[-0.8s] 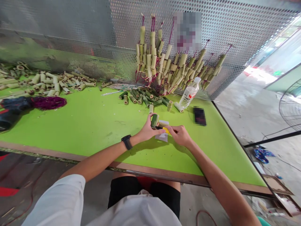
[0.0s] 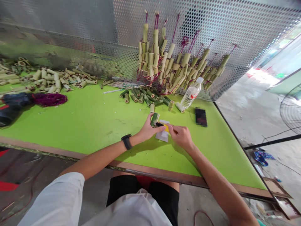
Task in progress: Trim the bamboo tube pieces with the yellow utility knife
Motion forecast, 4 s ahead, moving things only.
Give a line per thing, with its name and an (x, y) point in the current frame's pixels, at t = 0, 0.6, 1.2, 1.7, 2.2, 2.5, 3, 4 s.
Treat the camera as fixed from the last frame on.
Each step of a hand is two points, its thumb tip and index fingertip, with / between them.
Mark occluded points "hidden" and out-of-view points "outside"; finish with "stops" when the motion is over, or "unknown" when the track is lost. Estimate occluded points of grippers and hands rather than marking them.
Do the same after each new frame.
right hand: (168, 125)/(167, 131) (170, 123)/(167, 126) (169, 123)/(168, 130) (167, 125)/(170, 137) stops

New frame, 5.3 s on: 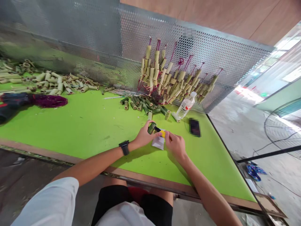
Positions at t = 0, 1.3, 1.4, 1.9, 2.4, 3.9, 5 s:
yellow utility knife: (162, 133) (162, 138) (162, 138) (163, 133) (172, 130) (168, 132) (166, 133)
dark green bamboo tube: (151, 127) (153, 130) (153, 130) (152, 129) (151, 124) (152, 126) (157, 134)
pale bamboo tube: (161, 131) (161, 131) (161, 131) (161, 131) (161, 131) (160, 134) (178, 122)
left hand: (163, 134)/(156, 124) (163, 137)/(155, 123) (163, 137)/(156, 123) (162, 134)/(155, 123) (153, 124)/(153, 119) (154, 128)/(152, 121) (160, 139)/(161, 131)
right hand: (166, 131)/(165, 140) (162, 133)/(165, 144) (163, 133)/(167, 144) (165, 131)/(164, 138) (168, 129)/(168, 131) (162, 136)/(165, 136) (159, 137)/(162, 136)

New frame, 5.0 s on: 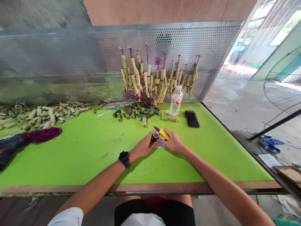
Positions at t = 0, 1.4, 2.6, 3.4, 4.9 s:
yellow utility knife: (163, 134) (167, 130) (166, 130) (165, 131) (168, 128)
dark green bamboo tube: (155, 137) (162, 134) (163, 131) (158, 136) (163, 132)
small white paper: (160, 144) (160, 144) (160, 144) (160, 144) (153, 121)
left hand: (158, 141)/(158, 133) (159, 144)/(159, 136) (157, 140)/(157, 137) (158, 141)/(159, 132) (149, 122)/(149, 122)
right hand: (156, 140)/(160, 137) (160, 136)/(167, 134) (162, 134)/(165, 131) (158, 137)/(163, 135) (162, 132)/(166, 130)

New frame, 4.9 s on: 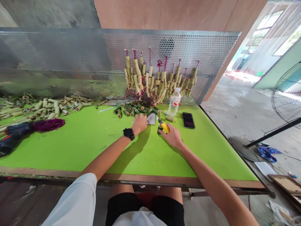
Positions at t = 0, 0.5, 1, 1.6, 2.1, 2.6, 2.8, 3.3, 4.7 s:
yellow utility knife: (165, 127) (164, 127) (165, 127) (166, 126) (162, 134) (162, 136) (161, 136) (167, 127) (160, 134)
dark green bamboo tube: (160, 130) (160, 130) (160, 129) (154, 128) (151, 130) (149, 130) (148, 130) (150, 130) (148, 129)
left hand: (148, 121)/(148, 120) (149, 117)/(148, 112) (155, 131)/(155, 122) (156, 131)/(155, 127) (156, 133)/(155, 131) (155, 137)/(151, 125) (154, 136)/(151, 125) (157, 136)/(153, 127) (155, 134)/(151, 124)
right hand: (159, 130)/(163, 129) (159, 130)/(163, 129) (159, 130)/(163, 130) (160, 126)/(163, 130) (157, 134)/(162, 138) (157, 137)/(162, 141) (156, 136)/(160, 141) (163, 126)/(165, 131) (156, 134)/(159, 139)

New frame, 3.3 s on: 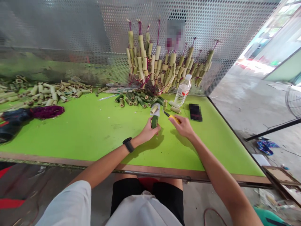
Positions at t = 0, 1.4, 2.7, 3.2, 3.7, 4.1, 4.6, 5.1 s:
yellow utility knife: (174, 119) (166, 126) (165, 127) (171, 120) (166, 125) (167, 125) (170, 122) (167, 126)
left hand: (162, 128)/(158, 119) (160, 125)/(155, 115) (159, 126)/(156, 117) (161, 127)/(158, 119) (159, 124)/(156, 120) (158, 124)/(157, 121) (158, 123)/(155, 121) (159, 126)/(158, 122)
right hand: (169, 118)/(170, 123) (161, 126)/(164, 130) (161, 127)/(164, 132) (167, 119)/(168, 122) (161, 125)/(164, 130) (163, 124)/(165, 128) (165, 122)/(167, 124) (162, 126)/(165, 131)

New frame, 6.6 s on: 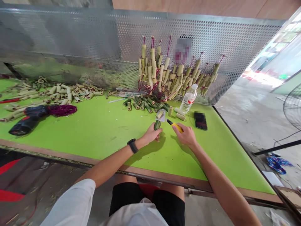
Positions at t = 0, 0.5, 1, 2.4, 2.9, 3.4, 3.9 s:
yellow utility knife: (176, 126) (170, 132) (172, 130) (171, 131) (176, 125) (170, 132) (171, 130)
right hand: (171, 126)/(172, 129) (166, 131)/(168, 136) (168, 128)/(170, 132) (167, 130)/(170, 136) (173, 124)/(173, 127) (166, 130)/(167, 135) (166, 129)/(167, 132)

